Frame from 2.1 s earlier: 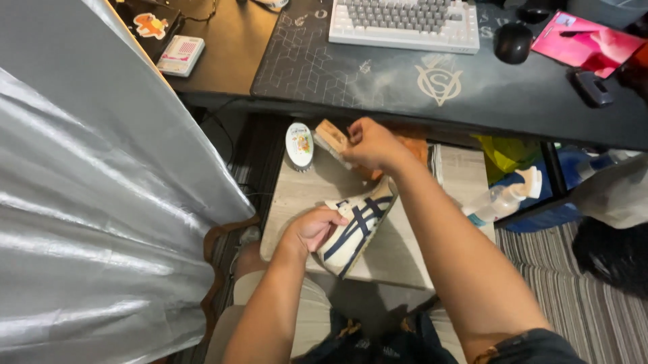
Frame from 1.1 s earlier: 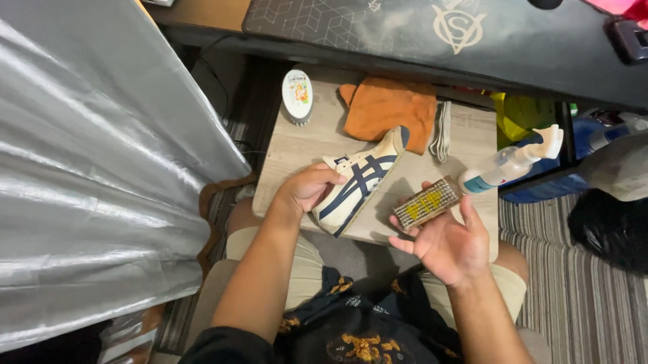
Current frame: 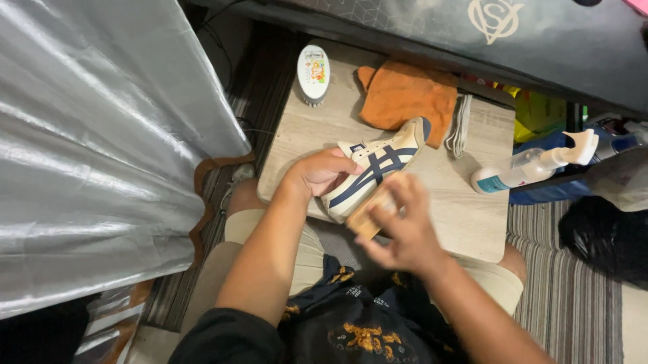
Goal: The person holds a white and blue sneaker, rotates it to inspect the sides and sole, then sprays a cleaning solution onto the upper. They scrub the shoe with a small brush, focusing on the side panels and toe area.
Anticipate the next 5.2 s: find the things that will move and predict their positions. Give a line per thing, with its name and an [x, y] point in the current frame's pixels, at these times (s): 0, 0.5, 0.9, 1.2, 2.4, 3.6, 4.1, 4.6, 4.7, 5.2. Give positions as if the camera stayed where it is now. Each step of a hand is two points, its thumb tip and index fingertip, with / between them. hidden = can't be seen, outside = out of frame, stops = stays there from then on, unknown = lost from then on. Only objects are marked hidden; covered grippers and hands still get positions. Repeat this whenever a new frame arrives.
white and blue sneaker: [374, 169] [375, 170] [374, 167] [375, 168] [375, 170] [374, 168] [375, 167] [377, 168] [377, 168] [384, 158]
wooden scrub brush: [374, 210] [423, 159] [363, 220] [395, 191] [435, 154] [447, 143] [425, 164] [382, 208] [385, 205] [391, 197]
left hand: [359, 173]/[372, 163] [358, 174]/[371, 164] [357, 175]/[371, 164] [358, 175]/[372, 165] [361, 173]/[374, 164] [361, 172]/[376, 162] [360, 172]/[376, 161] [362, 172]/[377, 161] [362, 171]/[376, 161] [373, 161]/[380, 155]
right hand: [356, 240]/[367, 210] [398, 188]/[415, 157] [345, 255]/[355, 225] [375, 220]/[388, 191] [414, 180]/[433, 131] [433, 166]/[447, 127] [403, 198]/[423, 158] [362, 239]/[379, 199] [362, 237]/[380, 198] [367, 229]/[385, 191]

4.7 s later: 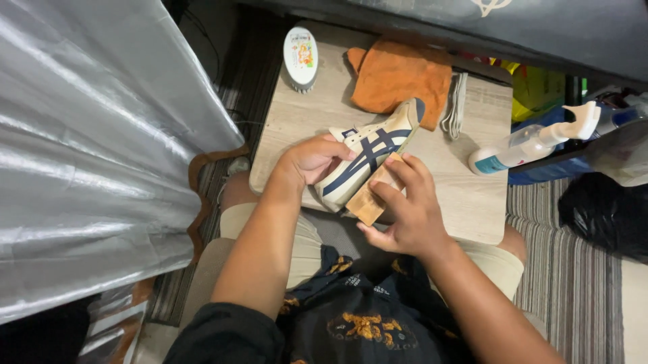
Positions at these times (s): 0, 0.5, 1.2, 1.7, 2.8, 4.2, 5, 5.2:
white and blue sneaker: [370, 154] [376, 143] [385, 140] stops
wooden scrub brush: [377, 191] [383, 183] [387, 184] [383, 180] [357, 211] [416, 145] [363, 213] [399, 171]
left hand: [354, 158]/[368, 147] [365, 147]/[372, 141] [373, 138]/[374, 148] [367, 150]/[369, 136] [369, 149]/[373, 134] stops
right hand: [355, 225]/[372, 185] [360, 217]/[377, 177] [362, 226]/[377, 178] [362, 215]/[374, 173] [344, 245]/[346, 212] [397, 169]/[412, 136] [348, 250]/[349, 213] [380, 199]/[389, 167]

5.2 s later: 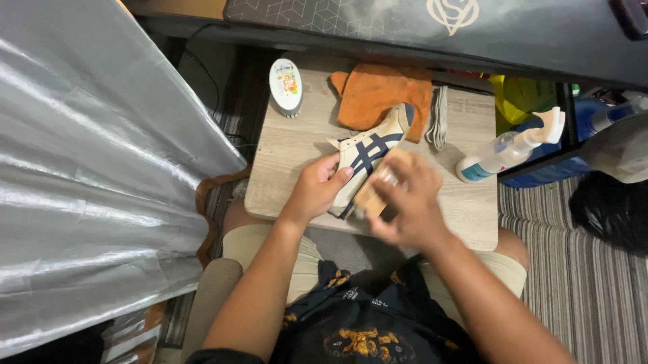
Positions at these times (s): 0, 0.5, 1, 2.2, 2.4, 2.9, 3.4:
wooden scrub brush: [383, 185] [388, 176] [353, 218] [376, 191] [407, 145] [402, 159] [365, 203]
right hand: [367, 214]/[373, 182] [370, 207]/[381, 174] [343, 250]/[343, 221] [364, 224]/[368, 192] [395, 174]/[402, 140] [390, 188]/[395, 149] [356, 238]/[357, 206]

